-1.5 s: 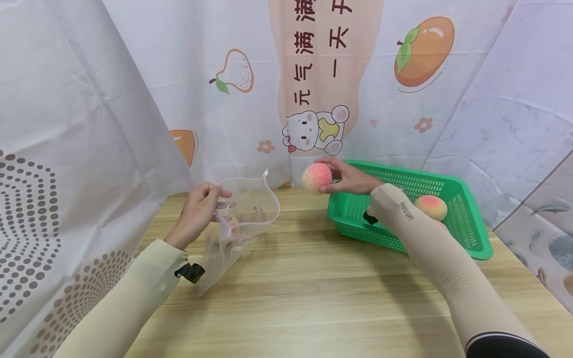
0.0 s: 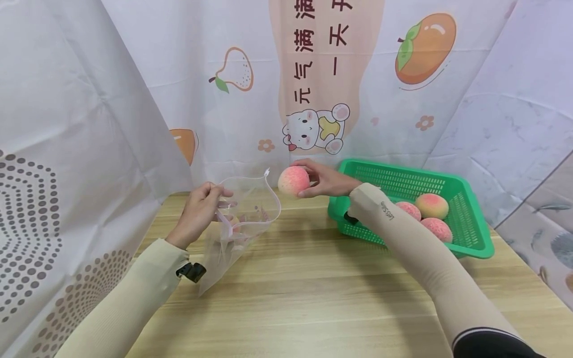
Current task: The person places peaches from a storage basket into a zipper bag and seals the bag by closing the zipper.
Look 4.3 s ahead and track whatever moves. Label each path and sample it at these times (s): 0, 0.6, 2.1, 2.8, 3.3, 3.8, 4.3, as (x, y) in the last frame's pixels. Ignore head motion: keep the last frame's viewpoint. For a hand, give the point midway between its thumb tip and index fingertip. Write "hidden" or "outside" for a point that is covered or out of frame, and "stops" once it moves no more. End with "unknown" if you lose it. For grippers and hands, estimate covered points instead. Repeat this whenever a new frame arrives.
pink and cream peach: (294, 182) (282, 183) (270, 189) (266, 193) (237, 240) stops
right hand: (291, 181) (279, 182) (266, 188) (263, 190) (278, 179) (310, 169) (337, 166)

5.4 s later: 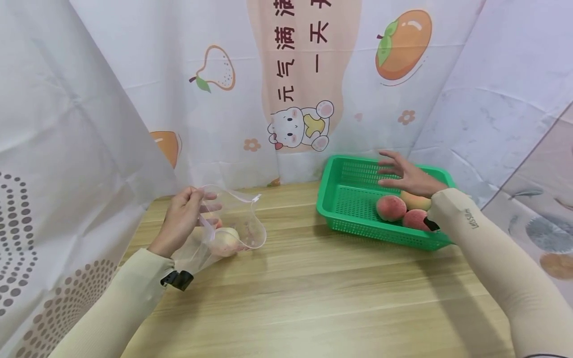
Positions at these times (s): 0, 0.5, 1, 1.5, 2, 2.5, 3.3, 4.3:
right hand: (380, 165) (396, 174) (398, 183) (396, 190) (393, 194) (389, 200) (388, 206) (390, 198)

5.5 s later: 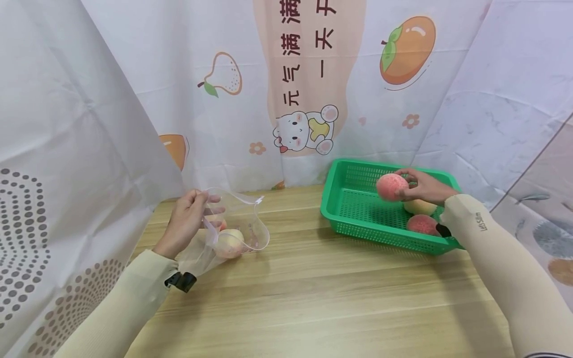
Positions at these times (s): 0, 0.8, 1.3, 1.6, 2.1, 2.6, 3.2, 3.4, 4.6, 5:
pink peach: (392, 187) (382, 184) (372, 182) (366, 182) (357, 183) (350, 182) (340, 181) (335, 182) (310, 190) (300, 194)
right hand: (396, 183) (386, 179) (375, 179) (370, 180) (360, 180) (353, 179) (342, 178) (337, 179) (309, 187) (300, 191)

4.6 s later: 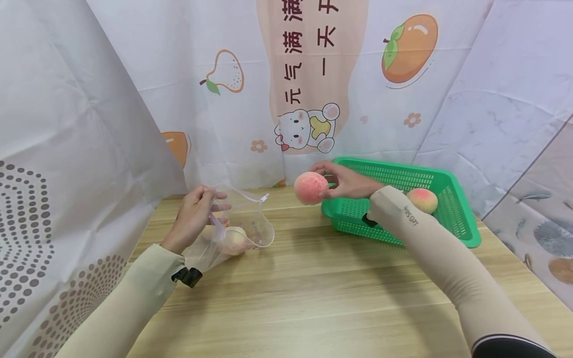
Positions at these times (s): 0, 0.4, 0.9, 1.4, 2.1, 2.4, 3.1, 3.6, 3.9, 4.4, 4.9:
pink peach: (311, 188) (301, 192) (287, 199) (276, 206) (265, 211) (264, 212) (257, 227) (252, 234) stops
right hand: (311, 185) (301, 189) (286, 197) (275, 204) (265, 209) (263, 210) (256, 212) (268, 206) (276, 205) (296, 192) (315, 182)

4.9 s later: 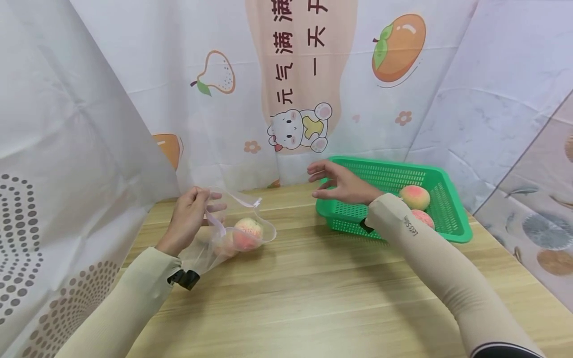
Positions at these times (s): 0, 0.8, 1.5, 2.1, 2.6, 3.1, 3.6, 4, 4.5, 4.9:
right hand: (308, 182) (352, 165) (389, 159) (413, 164) (417, 169) (419, 176) (418, 185) (418, 193) (413, 196) (414, 196)

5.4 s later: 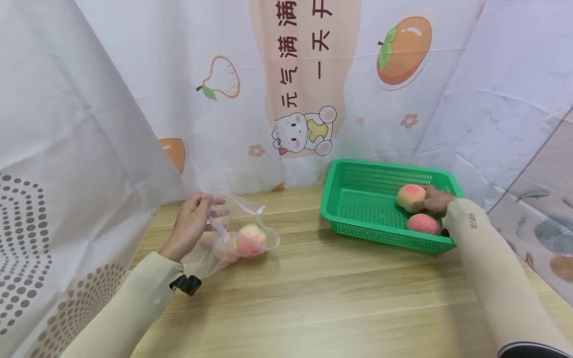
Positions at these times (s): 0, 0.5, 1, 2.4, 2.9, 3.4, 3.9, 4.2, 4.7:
yellow peach with pink blush: (412, 198) (412, 196) (409, 191) (389, 176) (375, 174) (361, 175) (348, 174) (341, 176) (331, 177)
right hand: (419, 196) (420, 194) (412, 190) (394, 174) (379, 171) (364, 173) (350, 173) (343, 175) (333, 176)

